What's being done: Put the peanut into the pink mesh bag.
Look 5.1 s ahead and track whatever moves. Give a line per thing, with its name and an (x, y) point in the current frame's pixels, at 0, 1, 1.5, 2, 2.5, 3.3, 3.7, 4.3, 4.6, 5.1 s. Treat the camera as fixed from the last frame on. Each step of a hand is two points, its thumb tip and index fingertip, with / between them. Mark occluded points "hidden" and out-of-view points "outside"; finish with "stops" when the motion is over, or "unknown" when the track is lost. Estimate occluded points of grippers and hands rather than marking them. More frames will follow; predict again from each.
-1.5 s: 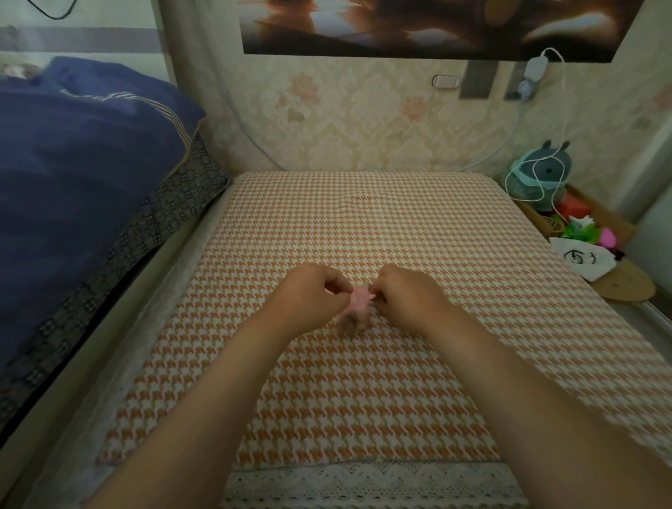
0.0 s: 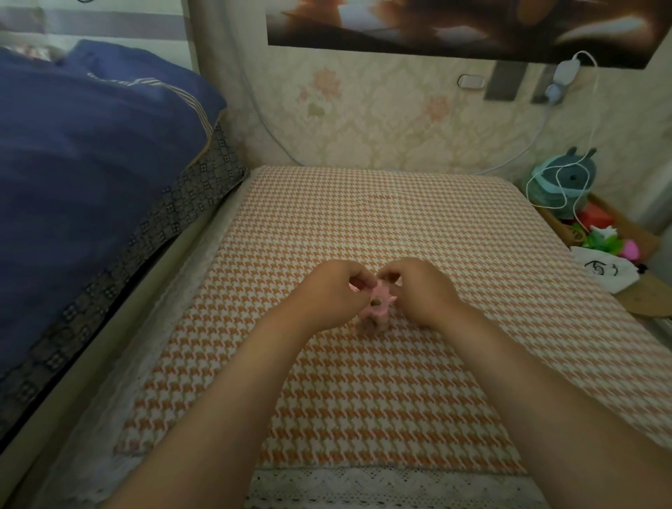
pink mesh drawstring bag: (375, 310) (377, 316) (407, 326) (408, 326) (405, 319) (408, 324) (412, 319) (405, 320) (406, 327) (395, 315)
peanut: hidden hidden hidden (431, 313) (428, 290) hidden hidden hidden hidden hidden
peanut: hidden hidden hidden hidden hidden hidden (430, 294) (422, 280) (403, 296) hidden
left hand: (369, 289)/(378, 286) (368, 286)/(379, 284) (399, 295)/(409, 296) (398, 298)/(413, 296) (396, 292)/(406, 291) (413, 304)/(413, 298) (397, 305)/(404, 311) (393, 304)/(400, 306) (399, 306)/(401, 311) (383, 287)/(375, 309)
right hand: (381, 283)/(375, 278) (385, 300)/(380, 300) (415, 313)/(412, 313) (431, 320)/(428, 315) (427, 289)/(425, 288) (418, 302)/(415, 306) (435, 293)/(426, 286) (420, 283)/(418, 277) (401, 296)/(403, 291) (419, 278)/(409, 273)

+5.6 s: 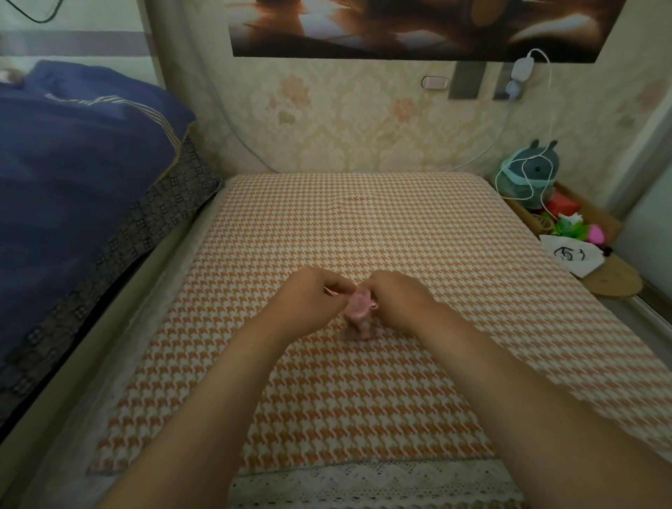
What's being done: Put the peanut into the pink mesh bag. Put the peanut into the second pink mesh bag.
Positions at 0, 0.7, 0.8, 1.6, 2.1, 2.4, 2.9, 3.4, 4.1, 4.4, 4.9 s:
pink mesh drawstring bag: (360, 316) (359, 320) (358, 319) (358, 320) (359, 317) (359, 319) (348, 303) (348, 269) (357, 328) (353, 320) (328, 298)
pink mesh drawstring bag: (319, 287) (319, 287) (319, 287) (319, 287) (319, 287) (319, 287) (319, 287) (319, 287) (319, 287) (319, 287) (282, 298)
left hand: (349, 294)/(356, 286) (347, 296)/(361, 291) (346, 296)/(360, 289) (364, 298)/(361, 305) (350, 314)/(350, 306) (330, 303)/(334, 310) (315, 277)/(323, 291) (307, 257)/(299, 265) (346, 294)/(336, 306) (359, 327)/(350, 316) (335, 301)/(328, 298)
right hand: (365, 302)/(362, 310) (351, 294)/(351, 290) (348, 291)/(345, 287) (367, 299)/(364, 302) (377, 303)/(373, 308) (378, 311)/(375, 304) (387, 286)/(386, 297) (389, 246)/(363, 251) (374, 298)/(360, 295) (351, 325)/(351, 313) (338, 300)/(339, 289)

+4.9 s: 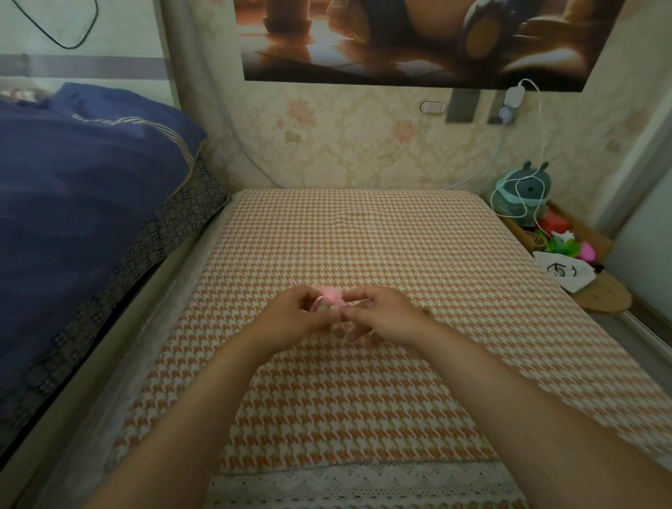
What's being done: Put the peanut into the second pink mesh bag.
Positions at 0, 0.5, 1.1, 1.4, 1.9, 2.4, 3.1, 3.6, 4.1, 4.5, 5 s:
pink mesh drawstring bag: (331, 309) (268, 311) (254, 323) stops
pink mesh drawstring bag: (295, 305) (264, 313) (284, 306) (302, 309) (412, 339) (440, 339) (442, 330) (425, 317) (374, 329) (387, 324) (432, 317)
peanut: hidden hidden hidden hidden hidden (430, 316) (406, 314) (376, 295) (369, 311) hidden hidden
left hand: (339, 311)/(332, 308) (269, 311)/(262, 314) (315, 313)/(316, 314) (341, 324)/(328, 276) (388, 338)/(389, 312) (381, 342)/(388, 296) (391, 323)/(382, 323) (378, 322)/(375, 315) (365, 316)/(369, 313) (360, 301)/(368, 300) (381, 295)/(384, 305)
right hand: (341, 310)/(342, 300) (313, 303)/(305, 293) (319, 303)/(323, 297) (341, 305)/(335, 308) (387, 325)/(376, 332) (436, 313)/(422, 311) (408, 317)/(400, 314) (376, 296)/(373, 288) (364, 313)/(361, 306) (376, 310)/(376, 313) (414, 292)/(405, 289)

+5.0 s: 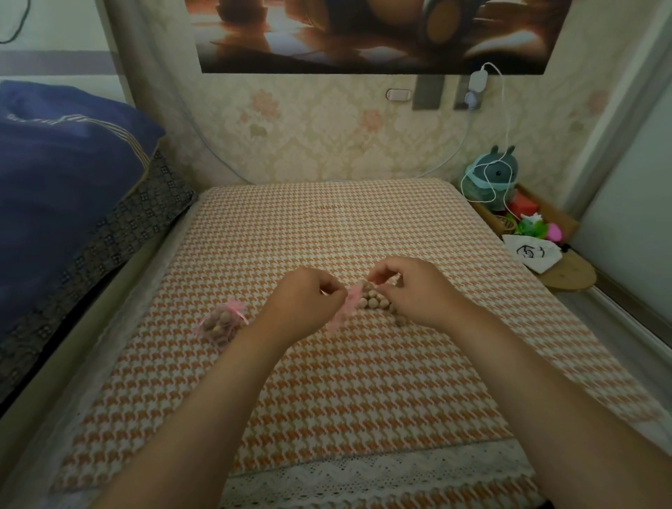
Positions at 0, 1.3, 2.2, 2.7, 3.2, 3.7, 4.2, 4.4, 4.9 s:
pink mesh drawstring bag: (344, 311) (337, 313) (353, 318) (353, 314) (348, 318) (348, 316) (335, 323) (325, 340) (326, 341)
peanut: (370, 285) (343, 289) hidden hidden hidden hidden hidden hidden hidden
peanut: hidden hidden (391, 306) (377, 289) (347, 291) hidden hidden hidden hidden
left hand: (342, 288)/(347, 298) (343, 290)/(348, 289) (336, 296)/(351, 293) (342, 298)/(356, 288) (338, 301)/(356, 289) (341, 293)/(352, 293) (331, 300)/(335, 301) (328, 305)/(327, 305) (333, 299)/(335, 300)
right hand: (377, 282)/(367, 281) (350, 287)/(336, 285) (394, 303)/(391, 301) (376, 287)/(374, 282) (344, 289)/(340, 284) (353, 288)/(342, 292) (338, 310)/(346, 314) (335, 314)/(334, 319) (359, 287)/(345, 286)

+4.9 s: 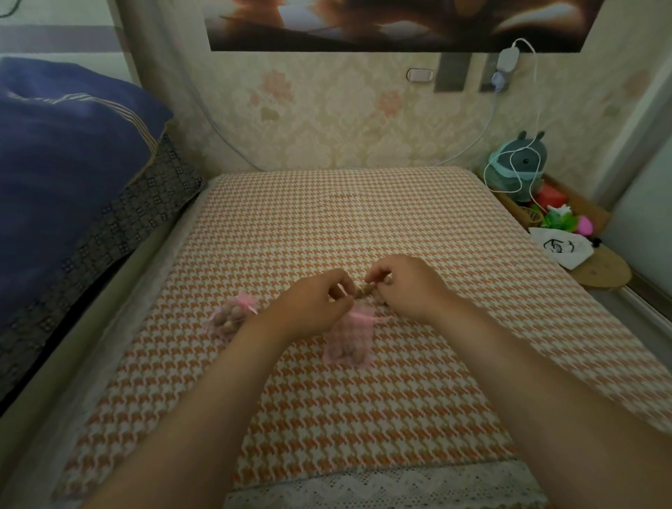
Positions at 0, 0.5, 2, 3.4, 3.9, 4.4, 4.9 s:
pink mesh drawstring bag: (350, 339) (350, 339) (350, 339) (350, 339) (340, 348) (333, 353) (351, 350)
peanut: (369, 288) (354, 287) (358, 306) hidden hidden hidden hidden
peanut: hidden hidden hidden (355, 283) (350, 304) hidden hidden
left hand: (351, 295)/(353, 296) (351, 288)/(353, 284) (350, 303)/(351, 309) (351, 286)/(351, 285) (343, 309)/(342, 316) (346, 314)/(345, 318) (364, 307)/(367, 313)
right hand: (378, 282)/(363, 280) (350, 287)/(350, 282) (364, 299)/(359, 306) (354, 287)/(355, 280) (355, 305)/(352, 298) (348, 325)/(351, 329) (397, 286)/(391, 288)

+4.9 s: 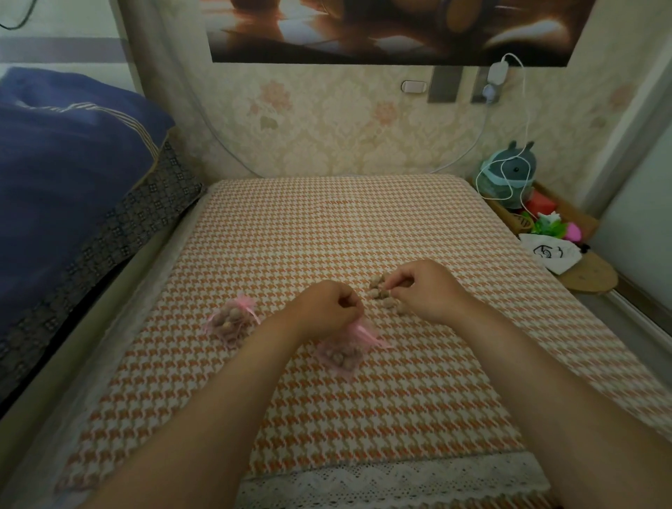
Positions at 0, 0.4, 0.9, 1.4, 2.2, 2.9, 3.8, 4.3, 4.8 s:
peanut: (384, 291) (383, 300) (381, 289) (366, 310) hidden hidden hidden hidden hidden
peanut: hidden hidden hidden hidden hidden hidden (397, 305) (387, 291) (367, 306)
left hand: (359, 308)/(361, 315) (374, 299)/(379, 294) (382, 286)/(379, 292) (355, 317)/(364, 319) (354, 313)/(357, 319) (348, 321)/(358, 321) (389, 302)/(392, 295) (389, 284)/(380, 282) (358, 306)/(343, 329)
right hand: (391, 289)/(385, 291) (387, 300)/(388, 303) (372, 292)/(378, 281) (366, 311)/(365, 306) (354, 317)/(358, 331) (363, 336)/(353, 337) (397, 304)/(392, 299) (383, 298)/(387, 294) (369, 306)/(367, 302)

